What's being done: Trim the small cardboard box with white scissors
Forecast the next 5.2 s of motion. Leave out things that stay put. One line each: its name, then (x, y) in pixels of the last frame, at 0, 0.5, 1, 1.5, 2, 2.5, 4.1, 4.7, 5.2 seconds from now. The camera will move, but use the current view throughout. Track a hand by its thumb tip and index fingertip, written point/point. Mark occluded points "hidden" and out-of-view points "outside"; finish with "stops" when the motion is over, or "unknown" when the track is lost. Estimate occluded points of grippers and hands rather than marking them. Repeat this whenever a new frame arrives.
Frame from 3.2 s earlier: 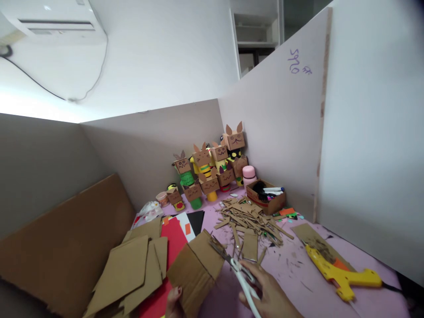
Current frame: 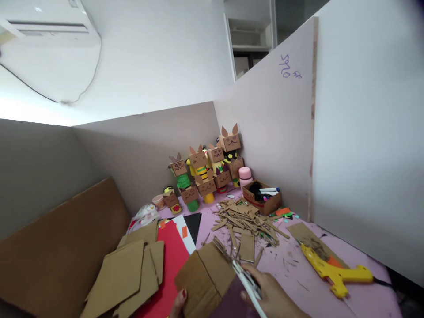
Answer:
small cardboard box: hidden hidden (205, 278) (203, 280) (209, 277) (222, 274) (223, 276) (225, 275) (201, 273)
white scissors: (240, 271) (243, 275) (241, 272) (240, 272) (246, 262) (252, 254) (251, 254) (249, 262) (243, 265)
right hand: (248, 299)/(237, 276) (249, 293)/(236, 276) (244, 293)/(236, 267) (248, 302)/(236, 268) (242, 277)/(237, 265) (252, 267)/(243, 252) (243, 271)/(245, 252) (245, 277)/(245, 252) (243, 274)/(239, 270)

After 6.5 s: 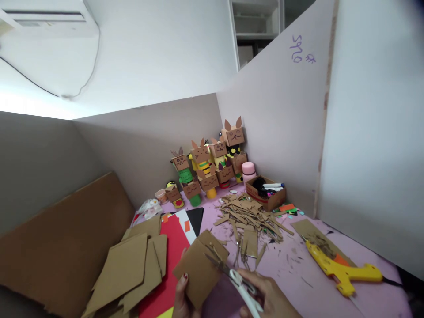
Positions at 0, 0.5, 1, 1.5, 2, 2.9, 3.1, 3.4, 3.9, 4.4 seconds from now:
small cardboard box: (200, 269) (199, 268) (205, 270) (203, 270) (206, 271) (209, 273) (208, 273) (200, 268) (211, 272) (211, 273)
white scissors: (236, 280) (236, 280) (239, 279) (239, 279) (240, 278) (245, 270) (245, 273) (241, 279) (243, 274) (244, 274)
left hand: (188, 272)/(186, 257) (186, 272)/(183, 255) (190, 275)/(190, 257) (189, 275)/(186, 254) (192, 274)/(191, 258) (193, 275)/(192, 257) (193, 276)/(190, 259) (188, 271)/(184, 257) (195, 273)/(187, 255) (196, 276)/(190, 255)
right hand: (243, 317)/(233, 287) outside/(236, 295) (245, 314)/(238, 293) (244, 313)/(237, 287) (247, 309)/(239, 290) (245, 295)/(236, 267) (245, 294)/(237, 268) (245, 314)/(234, 274) (247, 307)/(237, 272) (250, 306)/(238, 271)

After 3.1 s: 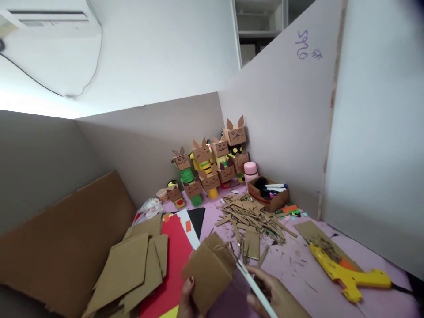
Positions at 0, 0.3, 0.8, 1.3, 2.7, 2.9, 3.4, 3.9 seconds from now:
small cardboard box: (209, 274) (201, 269) (212, 273) (213, 274) (209, 271) (201, 268) (192, 268) (203, 277)
white scissors: (246, 275) (243, 281) (245, 276) (246, 276) (252, 263) (253, 261) (248, 271) (244, 277)
left hand: (194, 277)/(191, 260) (189, 272)/(185, 257) (195, 275)/(188, 256) (197, 277)/(191, 256) (194, 273)/(195, 258) (187, 272)/(191, 258) (183, 274)/(196, 256) (199, 283)/(204, 260)
right hand: (247, 297)/(238, 269) (247, 317)/(235, 276) (249, 310)/(239, 274) (252, 310)/(240, 272) (253, 258)/(240, 268) (256, 265)/(241, 267) (256, 281)/(239, 281) (253, 290)/(235, 292)

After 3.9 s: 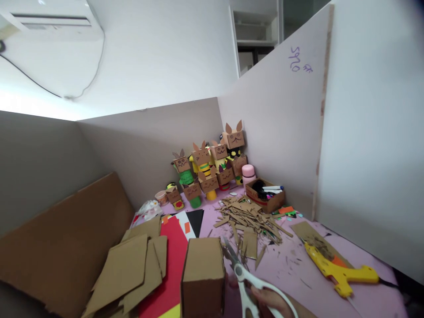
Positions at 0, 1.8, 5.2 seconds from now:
small cardboard box: (203, 276) (225, 277) (221, 278)
white scissors: (242, 275) hidden (253, 266)
left hand: (199, 282)/(204, 260) (203, 273)/(209, 257) (187, 274)/(198, 262)

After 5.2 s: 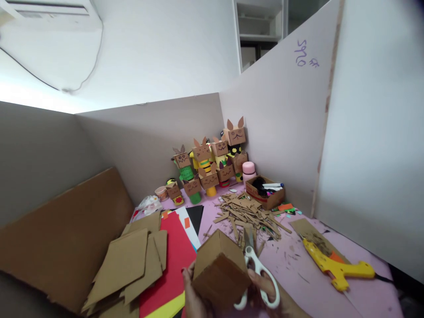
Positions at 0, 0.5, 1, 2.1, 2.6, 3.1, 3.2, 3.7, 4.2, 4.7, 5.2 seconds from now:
small cardboard box: (220, 271) (220, 268) (220, 269) (219, 267) (212, 258) (214, 258) (216, 259) stops
white scissors: (252, 261) (251, 263) (264, 251) (252, 257) (258, 246) (251, 253) (252, 254) (252, 253) (253, 253) (251, 251) (250, 249)
left hand: (186, 267)/(197, 256) (202, 268)/(203, 257) (203, 264)/(198, 252) (196, 267)/(191, 250) (218, 271)/(193, 251) (217, 272)/(200, 253) (219, 274)/(202, 253) stops
right hand: (246, 271)/(237, 273) (249, 279)/(235, 271) (252, 286)/(250, 242) (251, 259)/(244, 266) (249, 265)/(247, 239) (260, 279)/(253, 245) (260, 278)/(253, 245) (262, 273)/(254, 244) (272, 271)/(254, 244) (269, 267)/(253, 245) (265, 264)/(251, 246)

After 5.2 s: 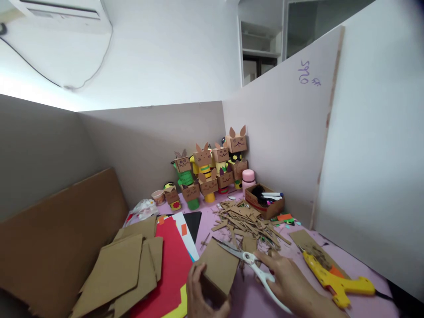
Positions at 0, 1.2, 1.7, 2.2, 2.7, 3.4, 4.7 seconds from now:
white scissors: (251, 261) (248, 257) (248, 256) (246, 254) (242, 253) (240, 252) (239, 250)
left hand: (218, 287)/(202, 266) (218, 287)/(203, 265) (219, 287)/(202, 266) (220, 290)/(205, 268) (221, 291)/(205, 268) (221, 292)/(208, 269) (221, 293)/(210, 270)
right hand: (266, 276)/(251, 257) (269, 272)/(250, 255) (267, 271)/(251, 257) (265, 269)/(250, 257) (259, 268)/(245, 255) (258, 266)/(243, 252) (257, 263)/(243, 249)

